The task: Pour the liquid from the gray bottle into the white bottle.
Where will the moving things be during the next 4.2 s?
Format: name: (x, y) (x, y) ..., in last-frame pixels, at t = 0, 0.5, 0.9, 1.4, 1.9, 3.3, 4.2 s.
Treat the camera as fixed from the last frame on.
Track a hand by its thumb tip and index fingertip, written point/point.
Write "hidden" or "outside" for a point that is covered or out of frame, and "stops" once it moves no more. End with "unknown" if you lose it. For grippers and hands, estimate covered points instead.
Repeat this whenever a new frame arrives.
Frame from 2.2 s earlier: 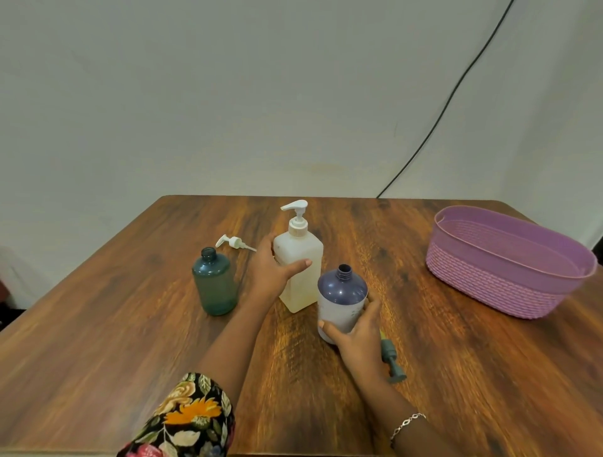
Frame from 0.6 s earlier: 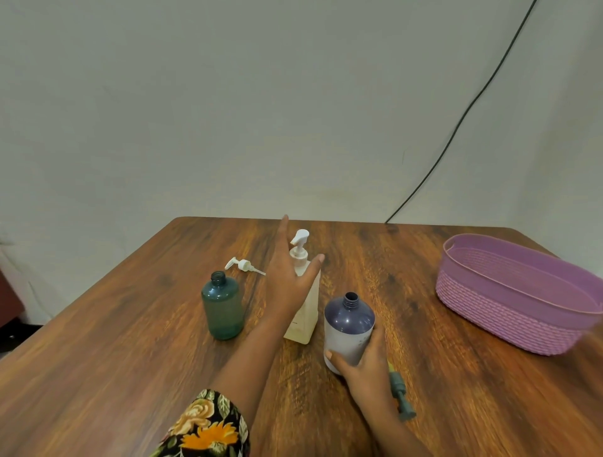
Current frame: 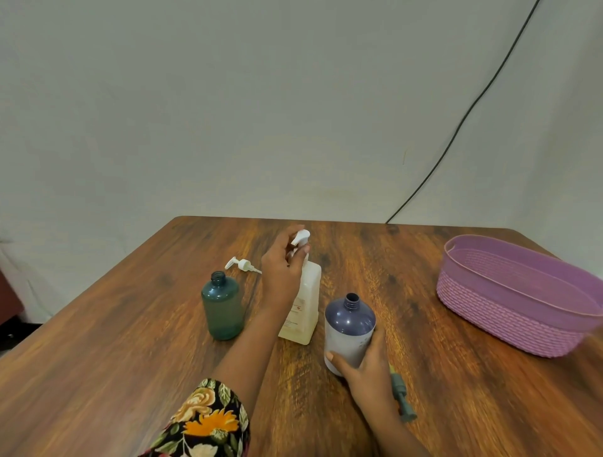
gray bottle with purple top: (349, 334) (348, 334) (349, 333) (349, 334) (346, 311) (345, 271) (347, 268)
left hand: (306, 245)/(304, 227) (311, 255)/(305, 243) (290, 230)/(313, 232) (325, 238)/(312, 238) (321, 222)/(312, 238) (328, 201)/(307, 229) (322, 247)/(307, 250)
right hand: (325, 355)/(359, 312) (326, 354)/(360, 313) (325, 353)/(360, 313) (324, 354)/(360, 313) (325, 331)/(360, 287) (333, 295)/(351, 243) (337, 293)/(347, 241)

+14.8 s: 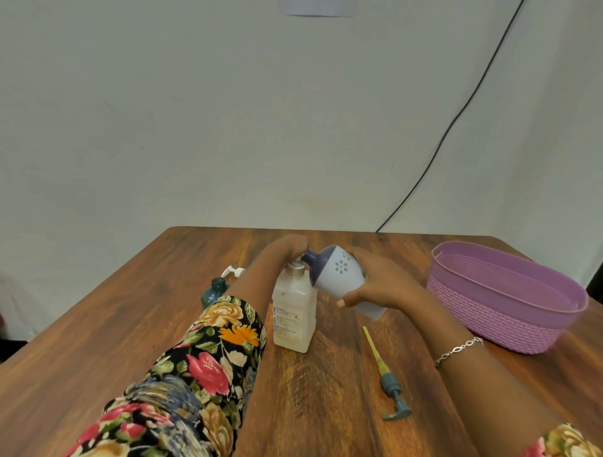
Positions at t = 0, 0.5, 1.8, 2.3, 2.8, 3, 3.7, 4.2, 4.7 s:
left hand: (307, 256)/(308, 266) (310, 249)/(312, 257) (316, 226)/(295, 255) (313, 254)/(298, 265) (305, 254)/(290, 268) (315, 229)/(297, 262) (297, 247)/(290, 256) (304, 261)/(295, 267) (310, 263)/(296, 266)

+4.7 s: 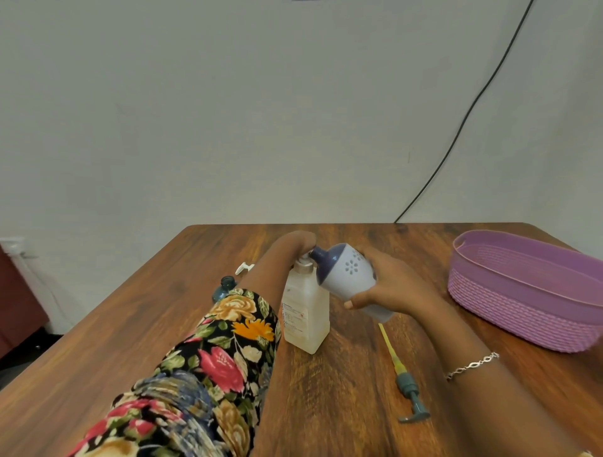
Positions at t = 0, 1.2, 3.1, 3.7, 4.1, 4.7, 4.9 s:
left hand: (322, 258)/(308, 261) (321, 255)/(311, 260) (323, 254)/(313, 258) (318, 257)/(309, 262) (326, 244)/(326, 255) (313, 249)/(303, 269) (315, 249)/(309, 260)

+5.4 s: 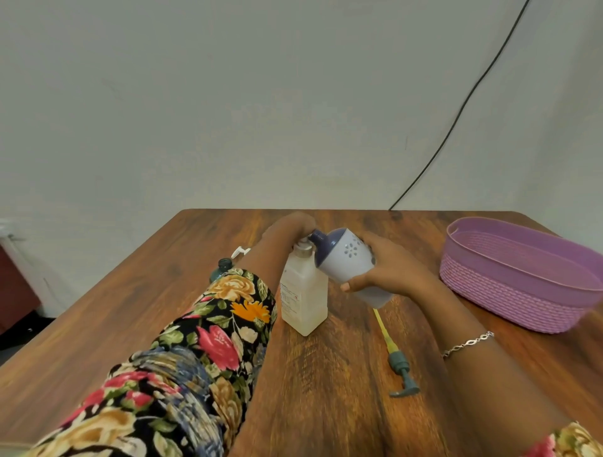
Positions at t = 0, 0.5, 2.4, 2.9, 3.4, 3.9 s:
left hand: (319, 244)/(308, 245) (315, 240)/(303, 245) (320, 235)/(317, 248) (326, 226)/(312, 238) (325, 222)/(304, 233) (320, 229)/(317, 234)

